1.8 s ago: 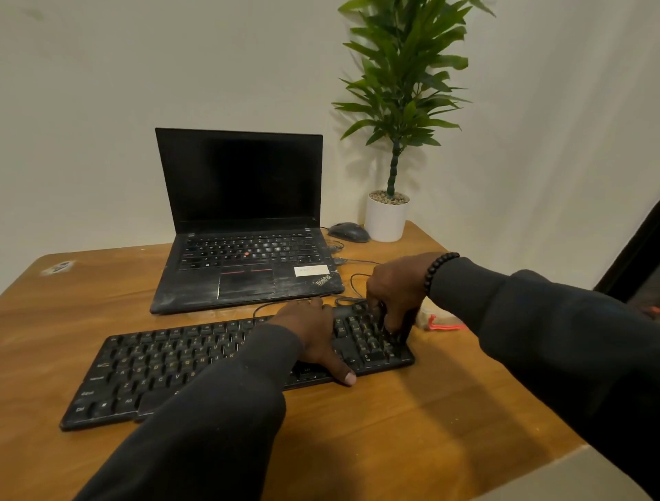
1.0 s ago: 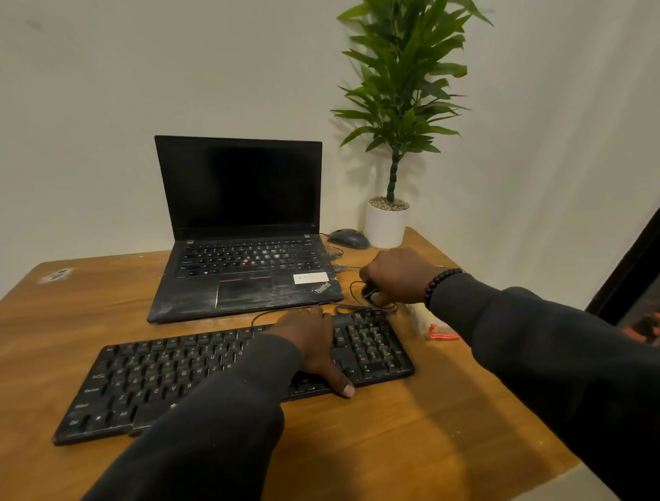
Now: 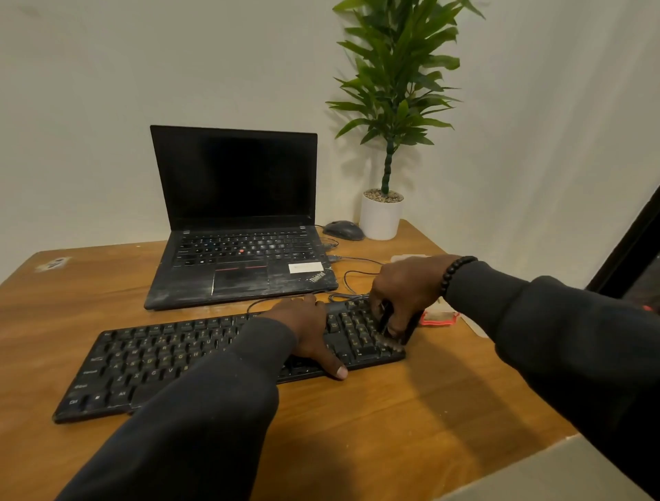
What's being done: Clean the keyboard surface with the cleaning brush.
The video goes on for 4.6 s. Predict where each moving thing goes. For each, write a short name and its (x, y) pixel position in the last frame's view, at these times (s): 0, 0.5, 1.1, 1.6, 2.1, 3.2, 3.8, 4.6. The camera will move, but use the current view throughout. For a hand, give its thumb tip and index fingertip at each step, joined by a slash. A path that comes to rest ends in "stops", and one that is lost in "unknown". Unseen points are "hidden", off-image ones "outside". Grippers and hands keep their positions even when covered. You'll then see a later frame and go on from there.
black cleaning brush: (397, 325) (356, 290) (357, 290) (372, 322) (381, 316) (405, 343) (407, 331) (321, 306)
left hand: (343, 374)/(324, 312) (342, 374)/(324, 312) (341, 376)/(321, 313) (342, 375)/(322, 312) (342, 374)/(323, 311) (324, 381)/(310, 303) (294, 389)/(290, 296) (289, 392)/(283, 291)
right hand: (384, 331)/(377, 316) (355, 294)/(352, 278) (359, 297)/(350, 283) (372, 327)/(356, 308) (374, 326)/(359, 307) (387, 350)/(386, 319) (389, 335)/(391, 310) (321, 314)/(319, 294)

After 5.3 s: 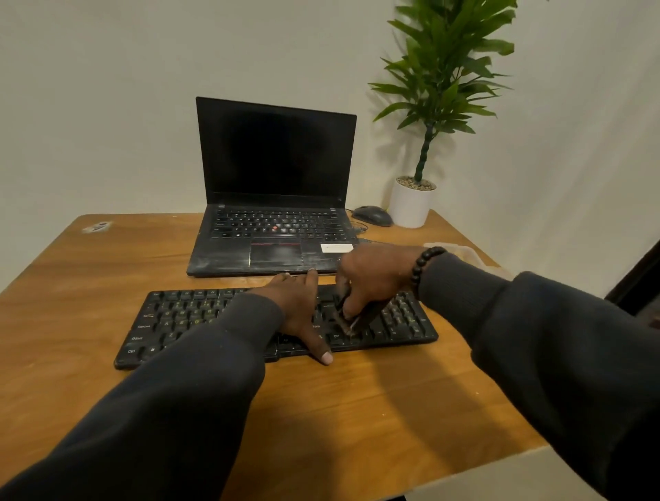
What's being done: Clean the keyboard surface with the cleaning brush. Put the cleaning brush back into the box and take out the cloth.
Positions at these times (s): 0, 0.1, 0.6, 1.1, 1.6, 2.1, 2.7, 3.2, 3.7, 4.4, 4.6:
black cleaning brush: (359, 314) (361, 318) (331, 277) (382, 261) (424, 306) (450, 333) (490, 350) (495, 345) stops
yellow cloth: (464, 265) (464, 265) (464, 265) (464, 265) (464, 265) (464, 265) (464, 265) (464, 265) (464, 265) (452, 250) (447, 249)
left hand: (328, 361)/(315, 271) (327, 362)/(315, 270) (326, 361)/(315, 268) (327, 360)/(314, 264) (332, 360)/(315, 267) (334, 358)/(318, 266) (335, 363)/(317, 267) (330, 361)/(323, 280) stops
right hand: (339, 319)/(346, 307) (344, 317)/(350, 300) (328, 281)/(327, 267) (381, 266)/(375, 249) (422, 283)/(408, 279) (445, 316)/(435, 311) (493, 330)/(489, 323) (493, 300)/(487, 298) (465, 254)/(468, 254) (455, 252)/(455, 258) (453, 249)/(454, 253)

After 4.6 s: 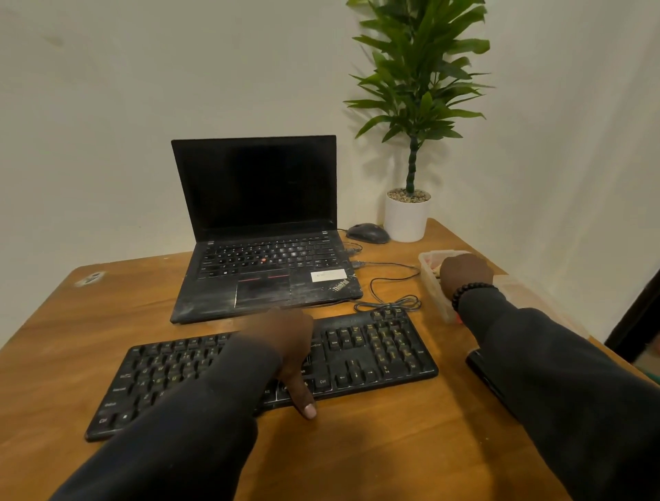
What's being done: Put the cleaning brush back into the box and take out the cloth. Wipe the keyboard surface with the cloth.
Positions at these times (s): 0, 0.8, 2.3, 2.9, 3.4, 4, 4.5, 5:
yellow cloth: (437, 272) (424, 281) (370, 303) (361, 313) (387, 358) (370, 320) (396, 285) (387, 310)
clear plastic box with red latches: (445, 286) (434, 296) (449, 296) stops
left hand: (308, 407)/(309, 316) (308, 407)/(308, 318) (335, 407)/(317, 316) (357, 396)/(325, 317) (358, 398)/(324, 324) stops
right hand: (451, 265)/(454, 268) (437, 279)/(442, 270) (387, 301)/(379, 280) (363, 322)/(362, 298) (370, 380)/(357, 338) (369, 334)/(352, 306) (402, 289)/(405, 259) (401, 304)/(401, 282)

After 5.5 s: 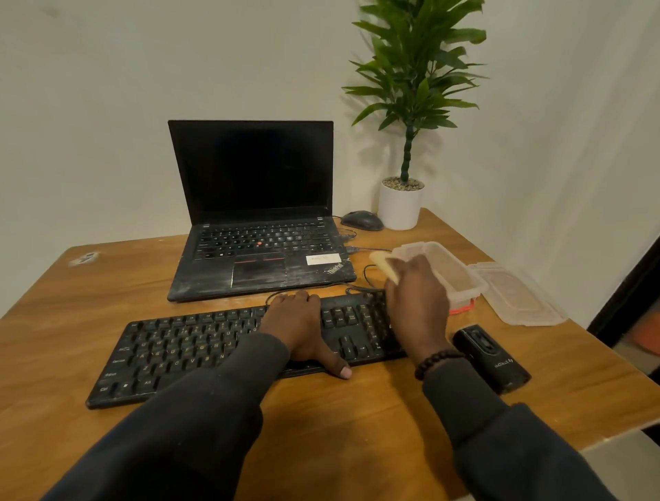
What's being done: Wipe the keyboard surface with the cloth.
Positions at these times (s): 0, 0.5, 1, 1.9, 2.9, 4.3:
yellow cloth: (386, 265) (372, 298) (354, 304) (353, 301) (299, 301) (385, 298)
left hand: (348, 372)/(318, 303) (348, 373)/(318, 301) (347, 373)/(319, 302) (351, 368)/(305, 277) (279, 386)/(275, 306) (279, 387)/(273, 303)
right hand: (389, 277)/(390, 256) (379, 279)/(381, 270) (354, 292)/(358, 294) (351, 289)/(355, 292) (311, 297)/(306, 294) (374, 279)/(373, 273)

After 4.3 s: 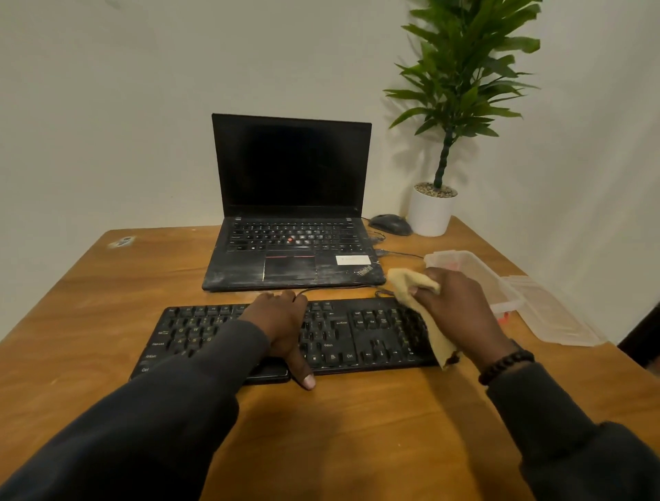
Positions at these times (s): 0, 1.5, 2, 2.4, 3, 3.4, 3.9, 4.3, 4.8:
yellow cloth: (421, 305) (361, 344) (358, 347) (411, 346) (398, 318) (368, 291) (351, 308) (334, 325) (348, 345)
left hand: (311, 384)/(305, 300) (323, 381)/(311, 297) (323, 380)/(312, 297) (324, 380)/(312, 297) (323, 380)/(313, 299) (325, 382)/(313, 301) (313, 376)/(298, 307) (314, 379)/(296, 305) (309, 371)/(297, 301)
right hand: (412, 284)/(409, 278) (373, 341)/(348, 326) (360, 381)/(347, 355) (396, 365)/(391, 319) (366, 317)/(369, 297) (362, 287)/(360, 281) (321, 317)/(314, 289) (333, 337)/(320, 317) (317, 358)/(313, 316)

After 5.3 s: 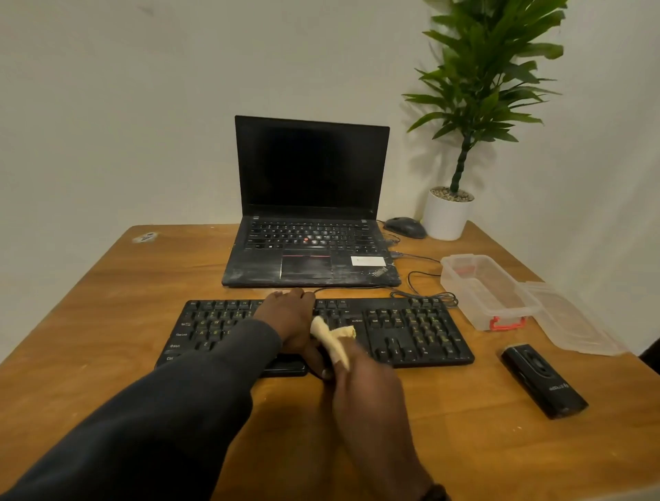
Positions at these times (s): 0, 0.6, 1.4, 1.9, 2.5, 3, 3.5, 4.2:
yellow cloth: (333, 338) (366, 314) (341, 358) (355, 282) (307, 342) (359, 286) (299, 340) (339, 312)
left hand: (326, 368)/(313, 300) (294, 370)/(282, 301) (290, 368)/(279, 297) (256, 383)/(260, 292) (256, 381)/(262, 299) (257, 383)/(262, 300) (259, 379)/(262, 296) (177, 320)/(178, 329)
right hand: (338, 350)/(336, 326) (324, 303)/(333, 293) (308, 398)/(295, 359) (349, 282)/(348, 280) (256, 370)/(259, 329) (379, 257)/(366, 254) (257, 370)/(250, 339) (300, 308)/(306, 292)

